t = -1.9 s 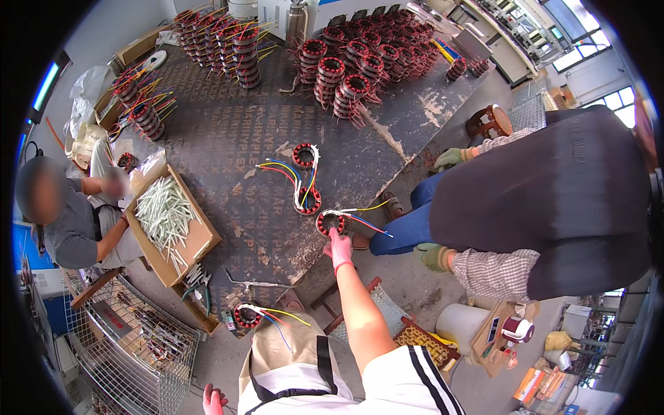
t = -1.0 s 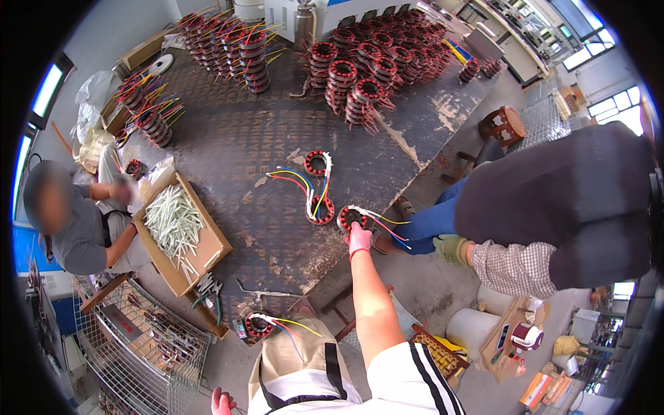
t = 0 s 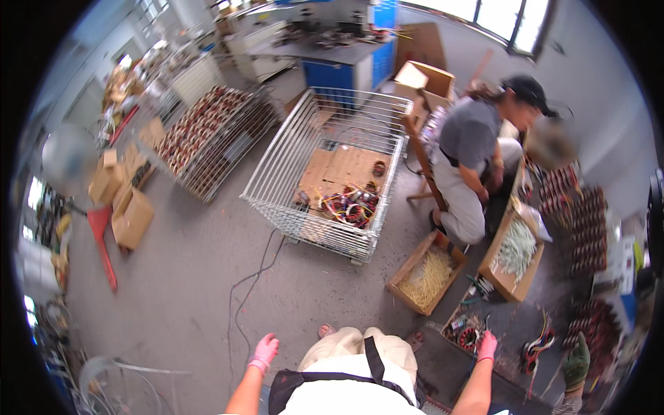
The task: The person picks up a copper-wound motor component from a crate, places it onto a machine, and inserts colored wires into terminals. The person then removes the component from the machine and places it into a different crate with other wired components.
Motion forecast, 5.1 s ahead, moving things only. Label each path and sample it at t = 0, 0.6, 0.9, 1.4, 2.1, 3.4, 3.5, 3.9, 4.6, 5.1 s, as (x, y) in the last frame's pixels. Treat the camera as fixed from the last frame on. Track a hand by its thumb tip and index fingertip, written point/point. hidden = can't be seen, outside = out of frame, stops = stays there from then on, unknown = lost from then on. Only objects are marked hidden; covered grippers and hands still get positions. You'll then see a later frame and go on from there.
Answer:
copper-wound stator with colored wires: hidden (345, 221) (345, 221) (345, 221) (345, 221) (346, 221) (346, 224) (341, 223) (252, 114) (244, 96)
left hand: (277, 340)/(273, 334) (211, 309)/(211, 307) (181, 237)/(183, 241) (225, 150)/(233, 147) (215, 149)/(219, 149) (296, 125)/(302, 119) (295, 124)/(300, 119) (294, 123)/(300, 118) (267, 108)/(267, 120) (275, 70)/(271, 74)
right hand: (487, 330)/(485, 334) (390, 244)/(390, 247) (321, 166)/(327, 168) (268, 237)/(276, 245) (261, 197)/(268, 205) (336, 227)/(342, 236) (340, 230)/(350, 239) (339, 227)/(342, 234) (252, 119)/(264, 127) (241, 87)/(248, 94)

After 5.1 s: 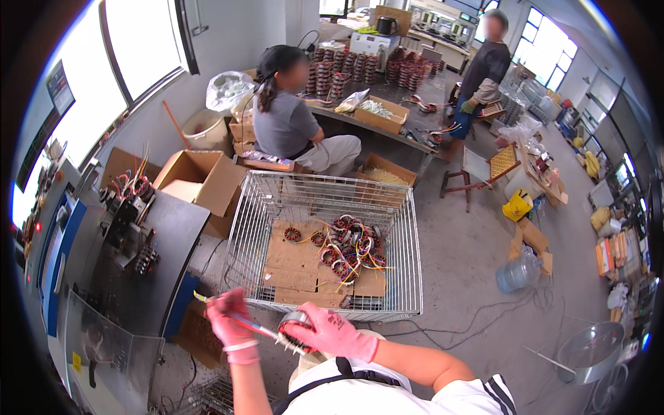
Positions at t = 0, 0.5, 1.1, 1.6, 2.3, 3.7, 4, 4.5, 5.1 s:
copper-wound stator with colored wires: (297, 332) (347, 271) (325, 308) (252, 332) (135, 258) (121, 245) stops
left hand: (214, 298)/(228, 302) (220, 336)/(212, 331) (223, 275)/(239, 267) (191, 380)/(192, 376) (146, 302)/(156, 310) (161, 279)/(155, 276) (172, 283)/(162, 276) (172, 286)/(164, 278) (91, 277)/(94, 275)
right hand: (296, 328)/(303, 316) (347, 259)/(346, 255) (320, 299)/(320, 290) (244, 328)/(244, 310) (134, 258)/(129, 248) (136, 263)/(139, 263) (139, 261)/(140, 260) (141, 264)/(142, 261) (113, 262)/(117, 274)

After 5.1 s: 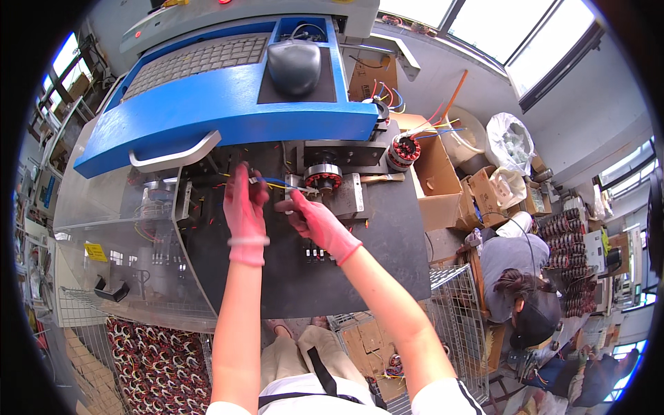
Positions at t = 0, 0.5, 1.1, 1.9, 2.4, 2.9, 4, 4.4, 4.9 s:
clear sliding safety cover with yellow label: (129, 249) (129, 249) (129, 249) (129, 249) (129, 249) (129, 249) (208, 250) (330, 249) (342, 249)
left hand: (241, 173)/(247, 169) (297, 230)/(302, 247) (316, 282)/(315, 260) (229, 174)/(238, 171) (318, 281)/(310, 258) (312, 284)/(309, 262) (222, 357)/(220, 346) (184, 319)/(178, 308) (170, 295)/(161, 278)
right hand: (294, 196)/(281, 210) (297, 208)/(299, 215) (316, 222)/(322, 222) (308, 218)/(310, 217) (310, 223)/(315, 222) (309, 226)/(316, 222) (307, 327)/(303, 321) (433, 288)/(430, 284) (488, 308)/(491, 299)

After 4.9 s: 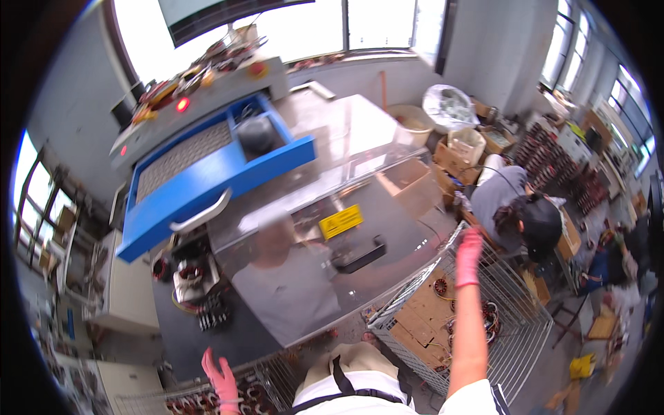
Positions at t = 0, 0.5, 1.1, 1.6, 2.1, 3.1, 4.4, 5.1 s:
copper-wound stator with colored wires: (189, 274) (189, 274) (189, 274) (191, 275) (236, 387) outside outside outside
left hand: (222, 359)/(209, 348) (221, 371)/(206, 360) (230, 343)/(214, 331) (227, 343)/(211, 330) (215, 396)/(229, 369) outside unknown
right hand: (483, 235)/(481, 227) (487, 298)/(489, 303) (186, 327)/(183, 298) (190, 283)/(184, 272) (223, 358)/(222, 358) outside/(342, 413) outside outside

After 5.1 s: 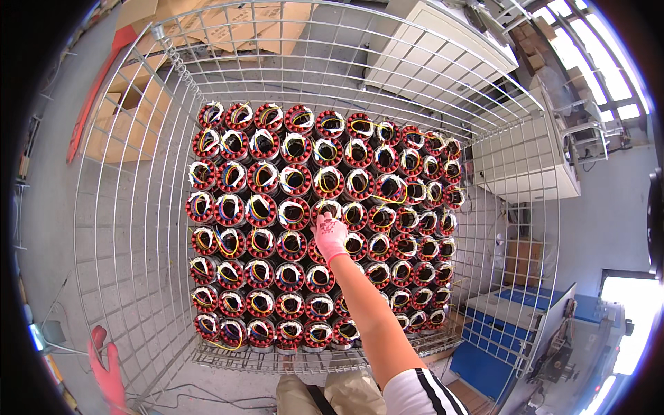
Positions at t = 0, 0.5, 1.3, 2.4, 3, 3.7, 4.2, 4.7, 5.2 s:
copper-wound stator with colored wires: (327, 214) (325, 256) hidden hidden hidden hidden hidden hidden hidden
left hand: (108, 348)/(95, 330) (111, 337)/(99, 321) outside/(399, 403) outside outside outside outside/(433, 409) outside outside
right hand: (312, 229)/(321, 223) (325, 272)/(331, 256) outside outside outside outside outside outside outside

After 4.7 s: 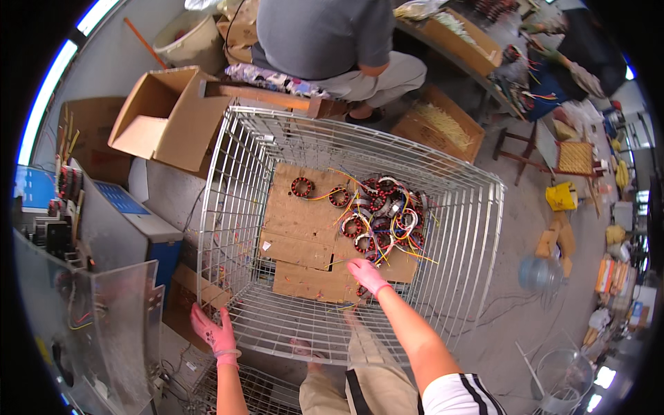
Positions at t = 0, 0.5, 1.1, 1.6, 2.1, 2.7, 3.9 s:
copper-wound stator with colored wires: (302, 188) (302, 186) (313, 213) (315, 210) (306, 308) outside outside
left hand: (222, 311)/(193, 306) (226, 315)/(191, 312) (228, 316)/(196, 313) (227, 312)/(193, 311) (255, 347)/(244, 329) outside unknown
right hand: (348, 264)/(349, 268) (289, 205)/(291, 195) (314, 229)/(314, 225) (306, 217)/(314, 202) (328, 305)/(318, 305) outside outside

